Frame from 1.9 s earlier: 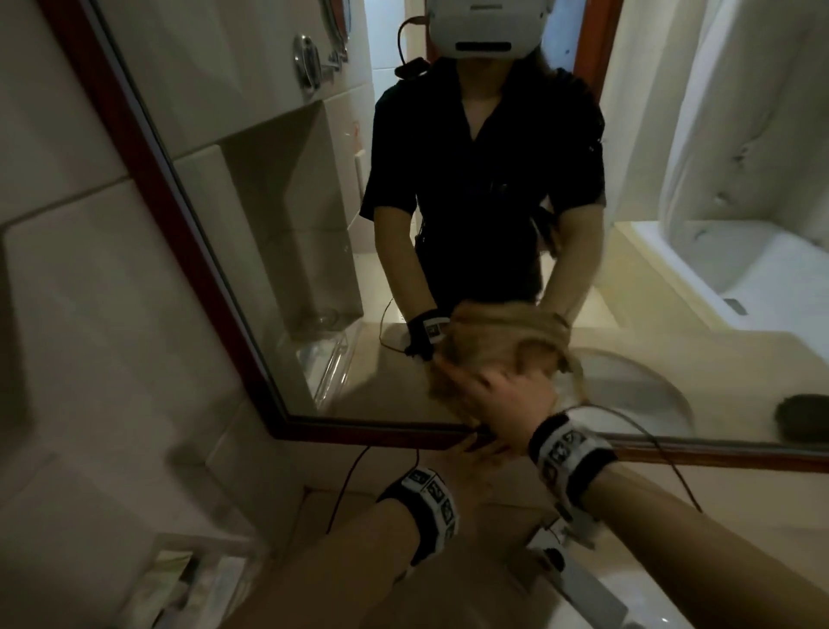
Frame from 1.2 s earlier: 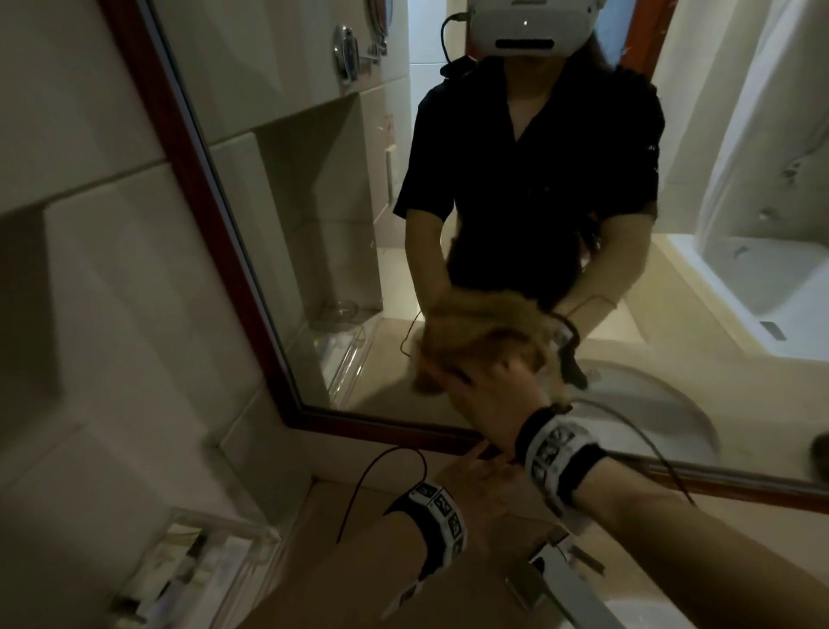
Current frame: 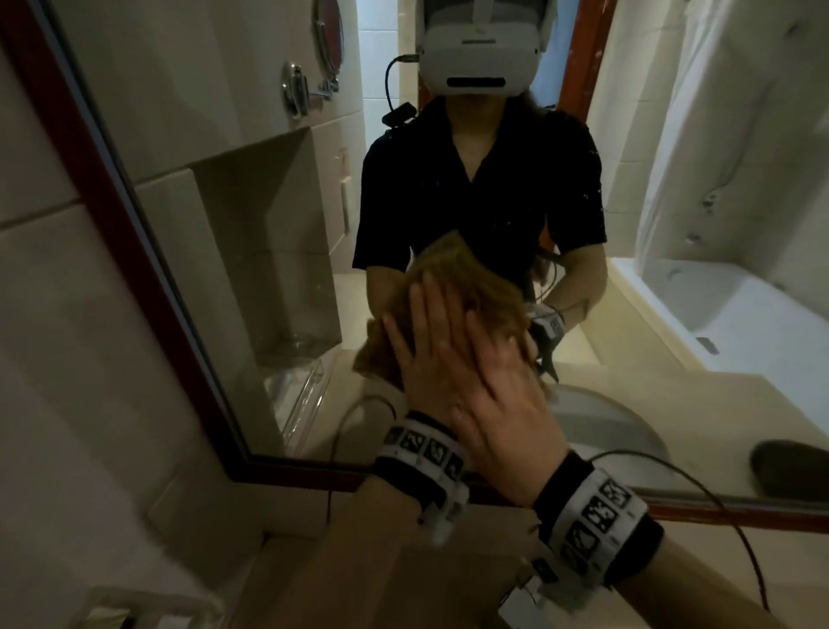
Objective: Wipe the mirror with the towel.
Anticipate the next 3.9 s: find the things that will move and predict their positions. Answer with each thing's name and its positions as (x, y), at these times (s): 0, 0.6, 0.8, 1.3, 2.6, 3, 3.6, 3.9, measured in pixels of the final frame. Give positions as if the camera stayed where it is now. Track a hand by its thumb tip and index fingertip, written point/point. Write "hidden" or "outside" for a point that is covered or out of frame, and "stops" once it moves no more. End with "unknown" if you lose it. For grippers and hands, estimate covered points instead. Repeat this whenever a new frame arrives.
brown ribbed towel: (449, 315) (435, 295) (448, 234) (454, 133) (641, 44) (620, 249) (688, 256) outside
left hand: (483, 324)/(432, 279) (480, 323)/(444, 252) (495, 267)/(451, 192) (514, 167)/(459, 77) (684, 74)/outside (639, 289)/(687, 205) (698, 305)/(766, 220) outside
right hand: (452, 401)/(449, 339) (492, 504)/(491, 517) (493, 481)/(488, 502) (483, 493)/(478, 511) (494, 485)/(488, 498) (522, 493)/(519, 503) (597, 497)/(585, 507) (604, 503)/(595, 498)

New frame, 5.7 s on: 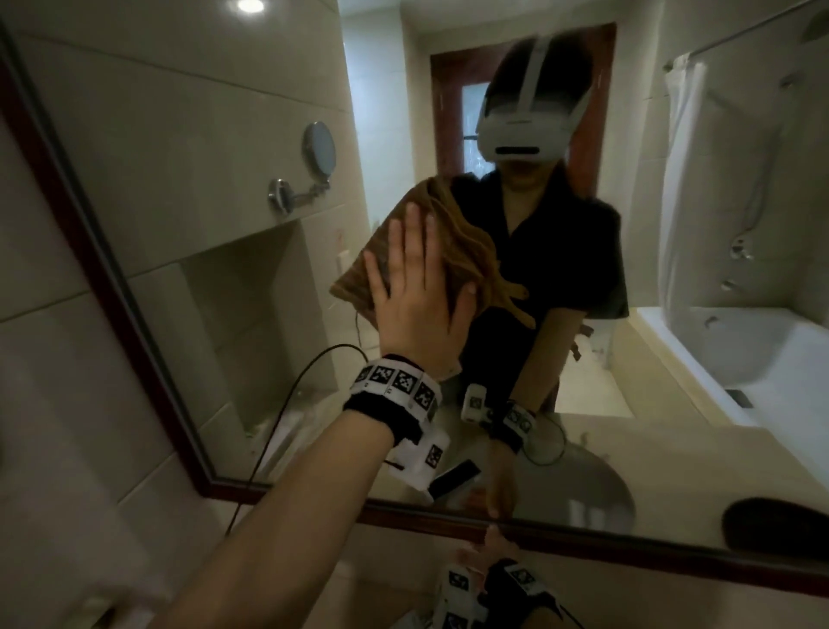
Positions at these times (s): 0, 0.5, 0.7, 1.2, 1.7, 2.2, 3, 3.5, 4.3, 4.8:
brown ribbed towel: (427, 257) (225, 283) (239, 317) (196, 362) (302, 440) (246, 370) (241, 388) (274, 444) (264, 593) outside
left hand: (468, 282)/(426, 222) (253, 294)/(199, 260) (269, 310)/(224, 293) (225, 376)/(190, 343) (308, 467)/(321, 429) (266, 391)/(255, 348) (264, 449)/(262, 395) (264, 531)/(286, 470) (273, 598)/(279, 588) outside
right hand: (484, 531)/(479, 539) (396, 512)/(374, 532) (385, 515)/(366, 529) (350, 513)/(330, 530) (364, 506)/(344, 522) (293, 488)/(284, 515) (221, 434)/(211, 392) (302, 499)/(254, 460) (272, 560)/(265, 554) outside

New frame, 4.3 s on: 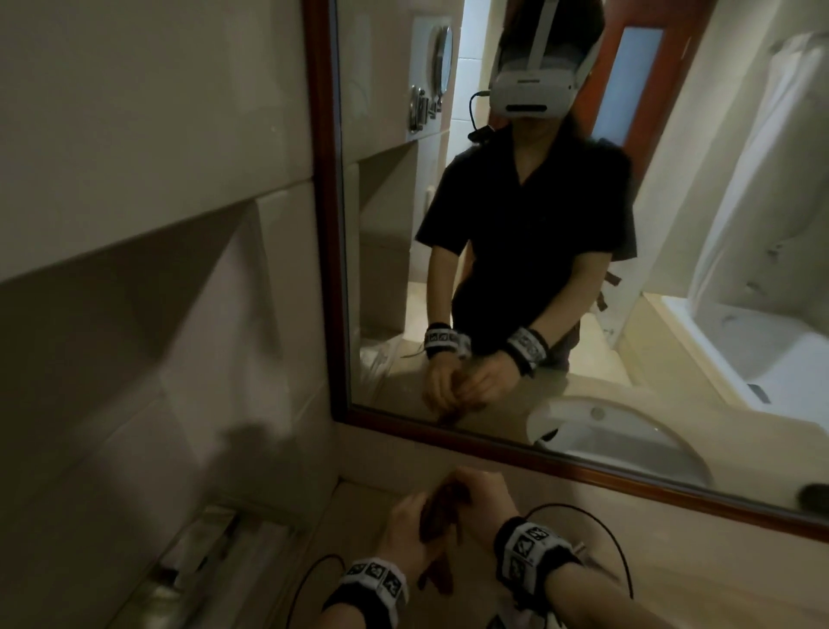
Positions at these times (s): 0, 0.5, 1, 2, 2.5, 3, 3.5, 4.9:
brown ribbed towel: (440, 521) outside outside outside outside outside (401, 587) (386, 308)
left hand: (447, 527)/(444, 518) outside outside outside outside outside (373, 538)/(370, 523) (406, 323)/(374, 289)
right hand: (453, 492)/(441, 486) outside outside outside outside/(434, 625) outside/(413, 594) (408, 562)/(404, 560) (434, 439)/(442, 452)

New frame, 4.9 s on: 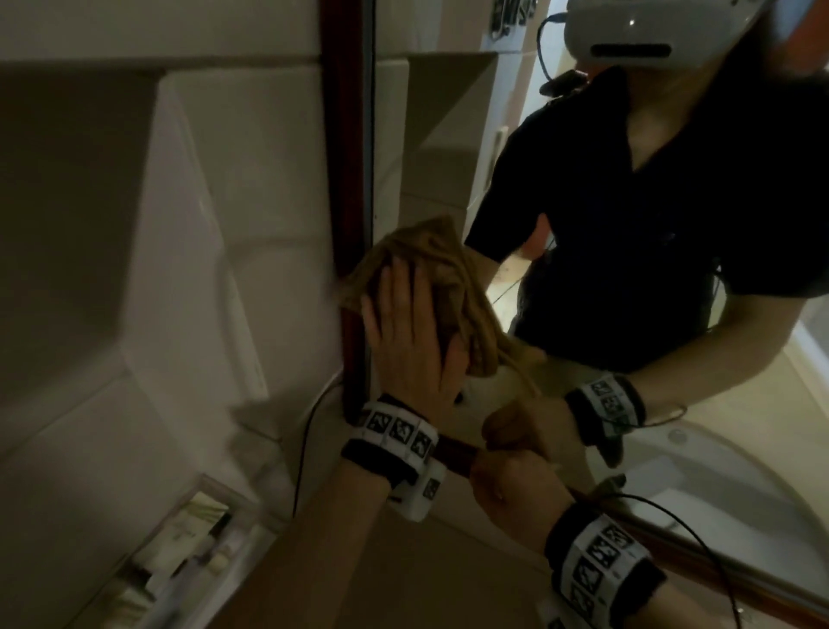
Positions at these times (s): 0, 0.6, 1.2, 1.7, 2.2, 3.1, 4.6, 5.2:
brown ribbed towel: (427, 296) (439, 251) (460, 144) (485, 85) (563, 245) outside outside outside
left hand: (455, 321)/(413, 264) (478, 272)/(429, 212) (499, 183)/(443, 102) (521, 129)/(472, 7) (600, 294)/(577, 198) outside outside outside
right hand: (474, 476)/(483, 500) (479, 487)/(486, 506) (485, 494)/(487, 518) (559, 453)/(540, 446) (566, 511)/(562, 515) (641, 546)/(633, 546) (722, 586)/(699, 566) outside

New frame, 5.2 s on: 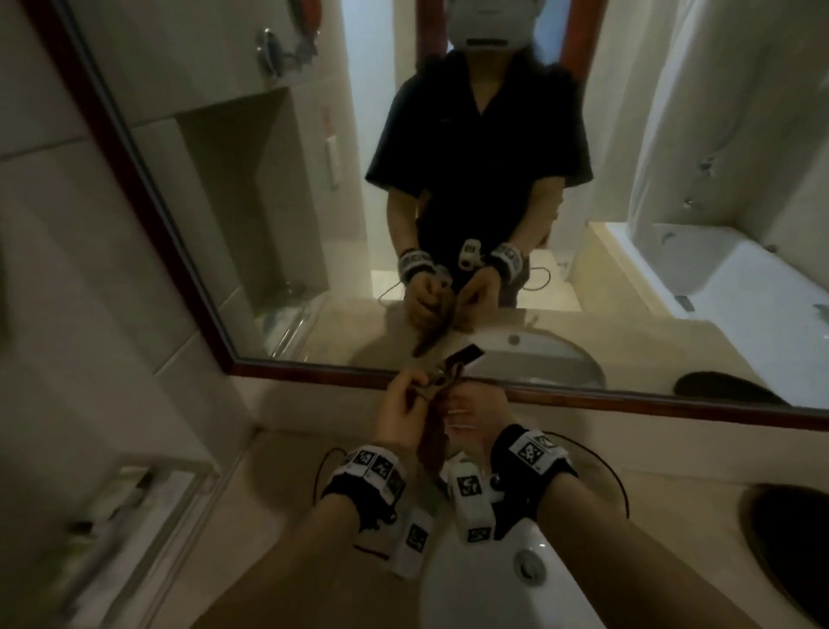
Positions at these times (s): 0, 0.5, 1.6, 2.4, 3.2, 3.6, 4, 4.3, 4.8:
brown ribbed towel: (437, 421) (296, 569) outside outside outside (300, 487) (304, 258) (303, 176) (317, 177)
left hand: (421, 397)/(430, 389) (287, 567)/(288, 566) (220, 617)/(221, 608) outside/(215, 622) outside (216, 475)/(223, 472) (219, 251)/(225, 244) (216, 155)/(199, 144) (288, 188)/(254, 154)
right hand: (452, 393)/(444, 399) (300, 540)/(299, 560) (373, 567)/(373, 565) (381, 597)/(367, 583) (364, 621)/(375, 599) (373, 473)/(372, 469) (380, 238)/(385, 244) (388, 150)/(407, 140) (343, 201)/(340, 166)

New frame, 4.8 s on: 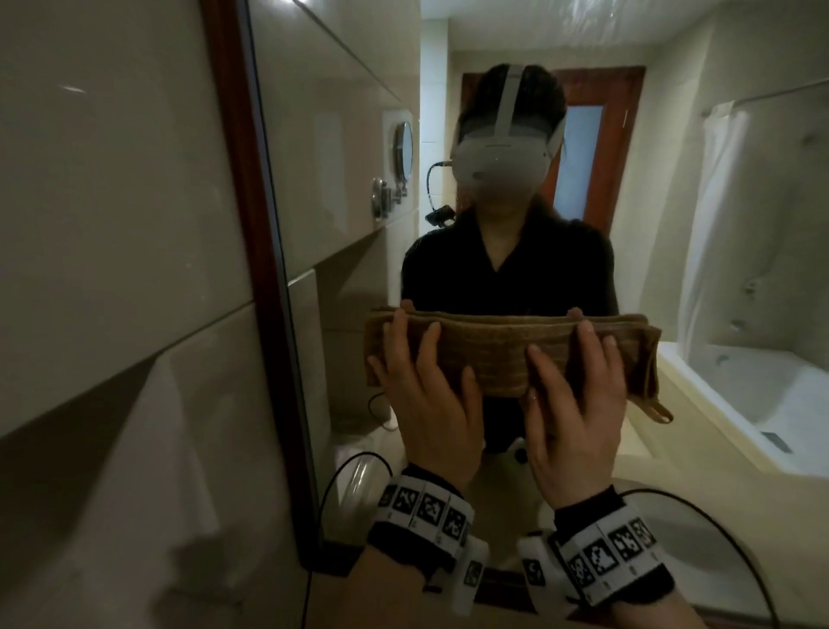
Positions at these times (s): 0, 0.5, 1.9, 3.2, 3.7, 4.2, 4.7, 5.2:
brown ribbed towel: (508, 355) (509, 342) (633, 93) outside outside outside outside outside
left hand: (466, 364)/(430, 325) (494, 351)/(405, 304) (608, 103)/(490, 36) outside outside outside outside outside
right hand: (538, 385)/(541, 345) (528, 360)/(556, 304) (644, 119)/(723, 10) outside outside outside outside outside

